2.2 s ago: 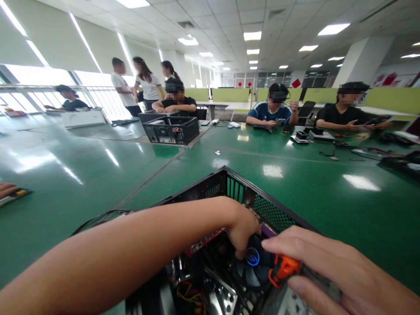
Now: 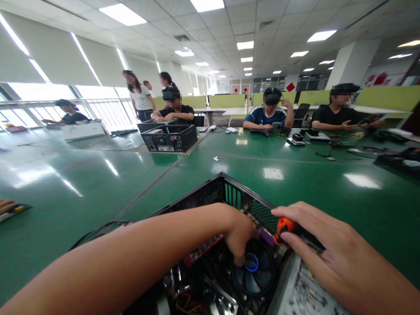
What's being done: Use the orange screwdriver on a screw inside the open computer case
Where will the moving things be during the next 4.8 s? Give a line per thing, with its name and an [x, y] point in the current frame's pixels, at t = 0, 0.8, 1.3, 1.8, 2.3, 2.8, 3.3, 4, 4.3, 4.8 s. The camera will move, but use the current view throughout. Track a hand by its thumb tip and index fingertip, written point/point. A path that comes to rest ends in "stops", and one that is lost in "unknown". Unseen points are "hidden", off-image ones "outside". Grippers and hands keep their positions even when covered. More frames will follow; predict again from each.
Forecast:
orange and black screwdriver: [283, 229] [285, 231] [283, 268] [272, 271] [273, 271] [287, 229] [287, 229] [280, 231] [287, 252] [272, 267]
left hand: [239, 269]/[258, 246] [239, 270]/[258, 246] [238, 268]/[254, 252] [237, 268]/[253, 255] [236, 269]/[253, 255] [239, 267]/[256, 246] [239, 268]/[257, 246] [243, 247]/[256, 249] [246, 247]/[252, 252] [242, 248]/[249, 254]
right hand: [287, 233]/[272, 214] [286, 234]/[271, 218] [299, 275]/[279, 258] [278, 274]/[259, 251] [283, 273]/[264, 253] [293, 232]/[277, 214] [283, 236]/[282, 224] [281, 238]/[269, 223] [293, 256]/[278, 237] [276, 273]/[260, 247]

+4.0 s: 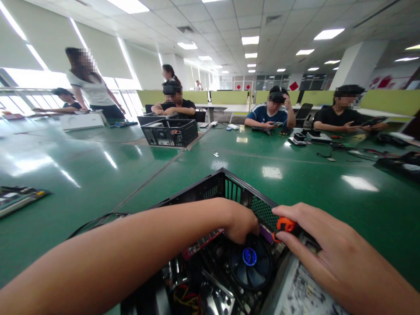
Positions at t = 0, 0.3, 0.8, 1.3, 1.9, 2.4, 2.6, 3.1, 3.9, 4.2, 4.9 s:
orange and black screwdriver: [283, 227] [292, 247] [276, 262] [276, 262] [278, 262] [280, 259] [278, 260] [279, 260] [290, 234] stops
left hand: [243, 243]/[255, 244] [245, 242]/[251, 247] [241, 243]/[248, 249] [243, 242]/[247, 246] [242, 241]/[247, 246] [242, 241]/[244, 245] [242, 240]/[244, 245] [242, 240]/[245, 246] [238, 239]/[249, 247] [239, 238]/[252, 249] [241, 239]/[252, 249]
right hand: [284, 234]/[272, 218] [298, 253]/[283, 232] [280, 269]/[263, 242] [278, 264]/[261, 247] [284, 265]/[270, 252] [285, 263]/[267, 244] [283, 261]/[265, 240] [286, 261]/[267, 242] [294, 240]/[283, 226] [290, 232]/[275, 216] [282, 241]/[283, 229]

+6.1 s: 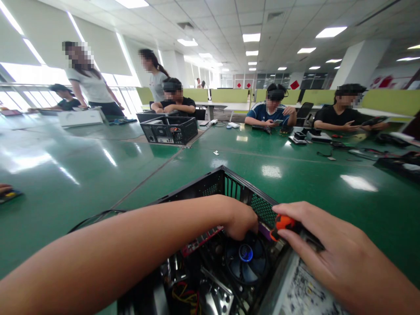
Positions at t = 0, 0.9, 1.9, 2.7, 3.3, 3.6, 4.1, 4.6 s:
orange and black screwdriver: [282, 225] [269, 261] [273, 258] [284, 225] [284, 225] [281, 225] [280, 244] [267, 263]
right hand: [286, 230]/[278, 215] [274, 268]/[258, 240] [294, 250]/[279, 226] [293, 233]/[280, 215] [288, 231]/[279, 218] [288, 231]/[275, 215] [295, 246]/[276, 232] [276, 266]/[257, 243]

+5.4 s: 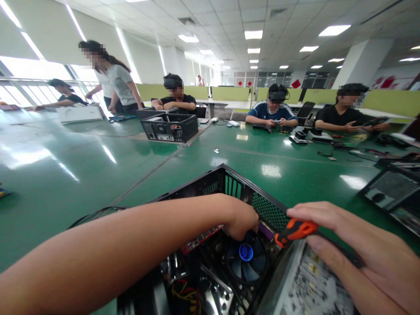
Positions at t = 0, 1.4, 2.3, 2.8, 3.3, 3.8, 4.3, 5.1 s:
orange and black screwdriver: [293, 232] [291, 229] [284, 267] [279, 269] [287, 271] [296, 229] [294, 231] [292, 226]
left hand: [240, 237]/[250, 242] [242, 238]/[252, 243] [244, 236]/[254, 242] [244, 236]/[254, 242] [244, 237]/[254, 241] [242, 236]/[255, 242] [243, 237]/[256, 244] [243, 236]/[261, 242]
right hand: [307, 238]/[290, 219] [296, 237]/[283, 223] [299, 272]/[279, 255] [291, 278]/[276, 264] [306, 262]/[287, 236] [309, 238]/[292, 217] [307, 243]/[286, 217] [302, 235]/[287, 216]

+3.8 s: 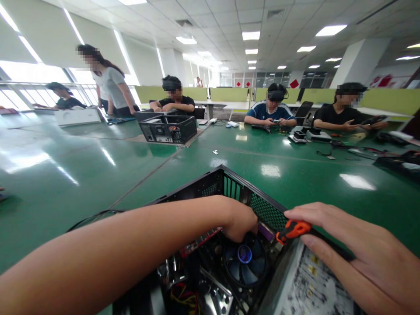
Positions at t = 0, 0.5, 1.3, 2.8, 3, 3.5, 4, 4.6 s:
orange and black screwdriver: [291, 231] [289, 233] [287, 228] [282, 243] [289, 226] [285, 232] [284, 231] [283, 227]
right hand: [304, 240]/[286, 219] [302, 245]/[281, 219] [297, 237]/[282, 218] [296, 250]/[280, 228] [301, 237]/[287, 215] [296, 237]/[279, 221] [296, 237]/[279, 220] [294, 234]/[277, 218]

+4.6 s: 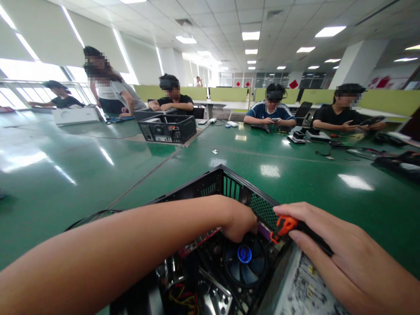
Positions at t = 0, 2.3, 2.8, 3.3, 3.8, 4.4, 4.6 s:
orange and black screwdriver: [283, 227] hidden [287, 227] [285, 231] [280, 231] [275, 264] [272, 267]

